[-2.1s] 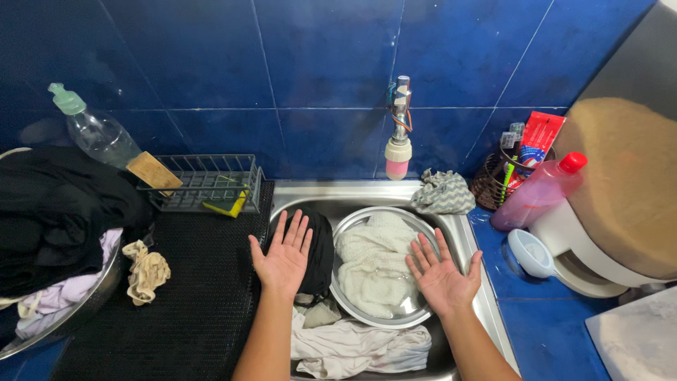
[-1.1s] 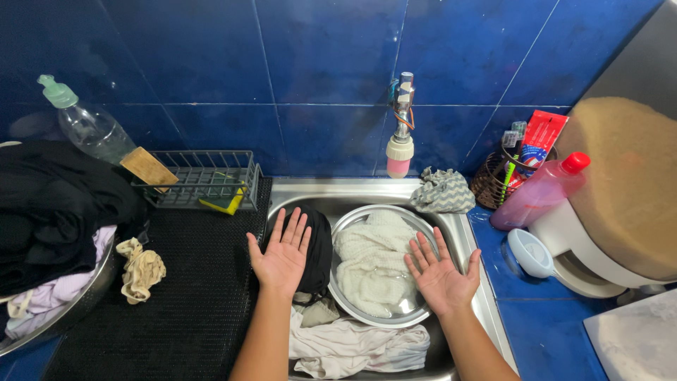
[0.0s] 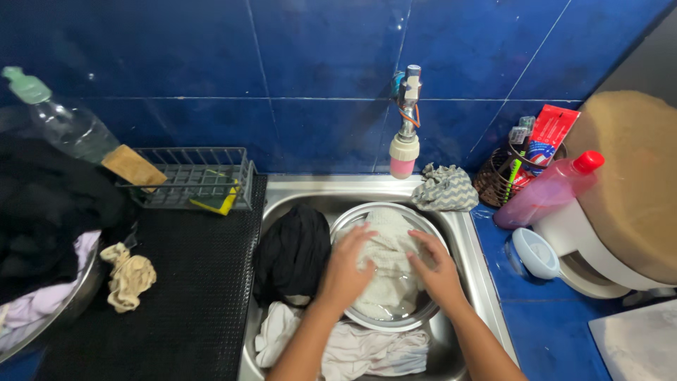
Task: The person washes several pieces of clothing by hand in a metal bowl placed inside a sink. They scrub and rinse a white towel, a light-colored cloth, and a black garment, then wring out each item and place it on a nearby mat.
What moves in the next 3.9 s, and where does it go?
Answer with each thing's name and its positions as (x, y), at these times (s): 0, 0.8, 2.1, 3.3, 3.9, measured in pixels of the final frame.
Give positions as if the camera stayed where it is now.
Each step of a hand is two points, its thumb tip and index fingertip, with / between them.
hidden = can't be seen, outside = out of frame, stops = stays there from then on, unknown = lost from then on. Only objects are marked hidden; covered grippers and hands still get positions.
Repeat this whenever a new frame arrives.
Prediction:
chrome faucet lever: (413, 87) (413, 87) (413, 87) (413, 87) (431, 82)
left hand: (371, 263)/(371, 231) (389, 295)/(392, 231) (358, 303)/(357, 247) (389, 302)/(385, 243) (375, 257)/(378, 236)
right hand: (409, 257)/(411, 234) (385, 282)/(418, 243) (382, 297)/(362, 270) (411, 214)/(420, 194) (412, 110)/(436, 105)

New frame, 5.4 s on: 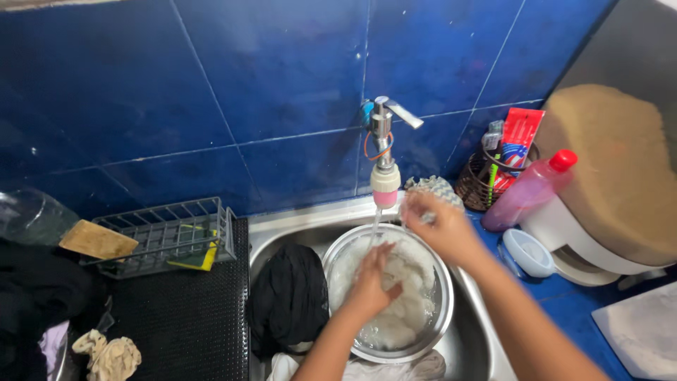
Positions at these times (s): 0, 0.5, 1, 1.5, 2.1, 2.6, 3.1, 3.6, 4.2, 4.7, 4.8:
white towel: (394, 291) (393, 284) (391, 293) (377, 278) (380, 276) (374, 278) (361, 264) (407, 262) (383, 283) stops
chrome faucet lever: (402, 112) (410, 104) (385, 110) stops
left hand: (404, 288)/(391, 245) (409, 309)/(395, 245) (406, 302)/(392, 252) (394, 336)/(355, 274) (361, 291)/(361, 268) (332, 251)/(352, 239) (301, 217)/(320, 199) (324, 253)/(335, 228) (393, 289)/(371, 251) (376, 276)/(369, 251) (368, 273)/(367, 255)
right hand: (406, 216)/(405, 203) (373, 156)/(391, 143) (362, 150)/(377, 136) (377, 292)/(376, 269) (374, 306)/(386, 278) (375, 332)/(392, 262) (371, 286)/(373, 261) (427, 225)/(411, 203) (391, 262)/(404, 244) stops

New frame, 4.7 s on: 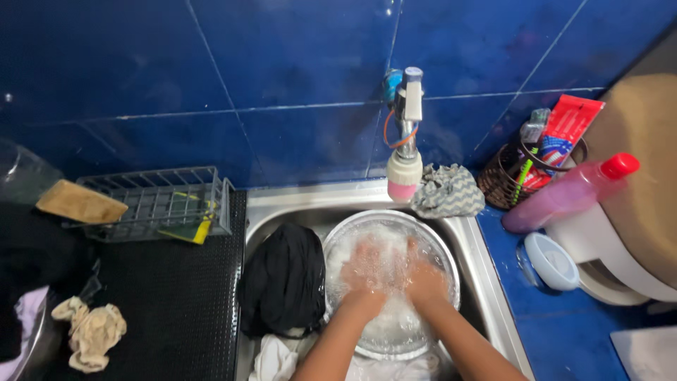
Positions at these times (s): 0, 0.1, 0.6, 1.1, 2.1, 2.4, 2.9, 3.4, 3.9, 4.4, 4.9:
left hand: (382, 273)/(377, 246) (374, 270)/(374, 250) (367, 282)/(355, 267) (373, 282)/(356, 264) (380, 251)/(395, 255) (385, 283)/(392, 298) (398, 329)/(365, 258) (392, 315)/(367, 251) (356, 257)/(355, 259) (368, 263)/(390, 266) (363, 275)/(347, 252)
right hand: (393, 264)/(411, 236) (396, 262)/(413, 239) (421, 253)/(416, 241) (384, 268)/(410, 252) (355, 288)/(375, 266) (407, 228)/(414, 234) (414, 296)/(423, 251) (407, 274)/(412, 243) (426, 293)/(404, 259) (361, 284)/(374, 274) (431, 262)/(438, 241)

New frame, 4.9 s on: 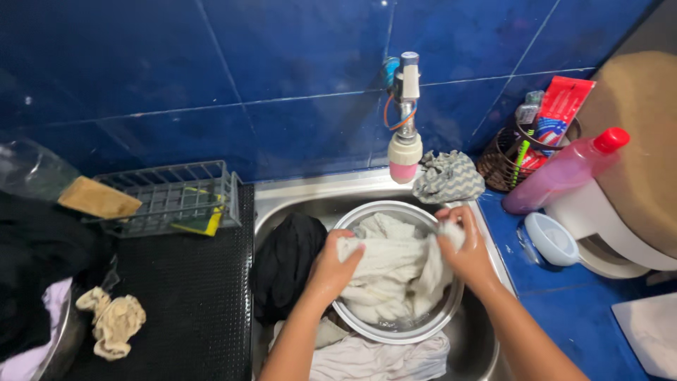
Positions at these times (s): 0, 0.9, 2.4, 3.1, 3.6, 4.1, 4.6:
white towel: (394, 267) (389, 260) (471, 205) (427, 250) (443, 248) (444, 206) (395, 267)
left hand: (369, 254)/(353, 234) (395, 280)/(366, 230) (348, 206)/(355, 194) (440, 215)/(436, 179) (419, 265)/(399, 225) (349, 171)/(384, 157) (407, 316)/(387, 250)
right hand: (435, 239)/(442, 219) (405, 283)/(388, 243) (604, 140)/(570, 115) (395, 283)/(444, 188) (470, 234)/(467, 194) (520, 199)/(516, 138) (414, 283)/(426, 248)

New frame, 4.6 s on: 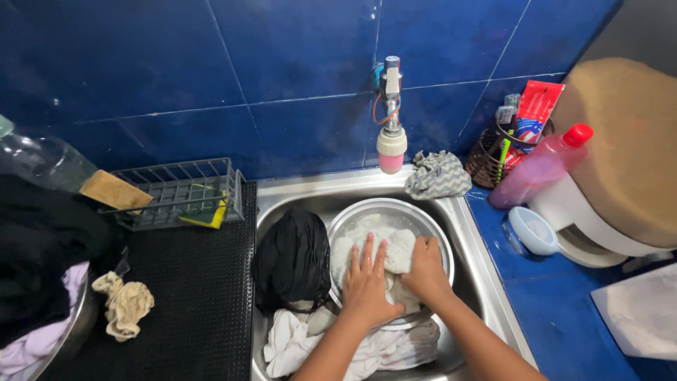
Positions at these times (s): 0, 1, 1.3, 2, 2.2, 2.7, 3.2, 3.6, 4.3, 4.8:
white towel: (386, 259) (395, 251) (422, 217) (439, 211) (394, 223) (407, 241) (410, 249) (406, 249) (406, 248) (405, 262)
left hand: (397, 305)/(378, 242) (391, 281)/(367, 218) (412, 276)/(354, 206) (355, 193)/(344, 180) (339, 176)/(350, 167) (402, 221)/(409, 204) (406, 234)/(422, 198) (392, 277)/(397, 186) (434, 236)/(422, 210) (430, 231)/(421, 224)
right hand: (404, 274)/(415, 241) (405, 252)/(395, 229) (453, 183)/(445, 152) (540, 211)/(498, 174) (436, 273)/(439, 236) (378, 292)/(398, 213) (391, 253)/(396, 223) (390, 245)/(399, 211) (389, 275)/(383, 243) (391, 282)/(377, 252)

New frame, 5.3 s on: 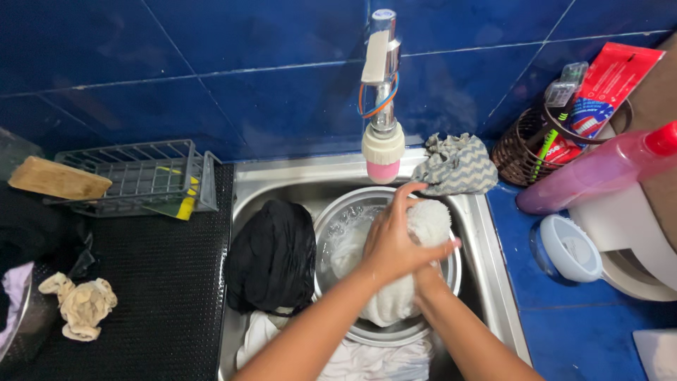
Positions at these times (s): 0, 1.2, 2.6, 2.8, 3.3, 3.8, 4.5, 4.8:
white towel: (410, 259) (412, 241) (436, 190) (429, 196) (404, 187) (428, 202) (442, 225) (436, 213)
left hand: (454, 250)/(421, 190) (424, 263)/(402, 244) (426, 304)/(403, 240) (420, 297)/(402, 249) (400, 270)/(373, 237) (401, 279)/(385, 241) (427, 277)/(420, 237) (426, 264)/(427, 237)
right hand: (402, 244)/(400, 228) (400, 278)/(402, 229) (402, 257)/(398, 213) (390, 255)/(390, 216) (362, 316)/(356, 254) (361, 319)/(351, 272) (380, 300)/(371, 286) (385, 285)/(383, 276)

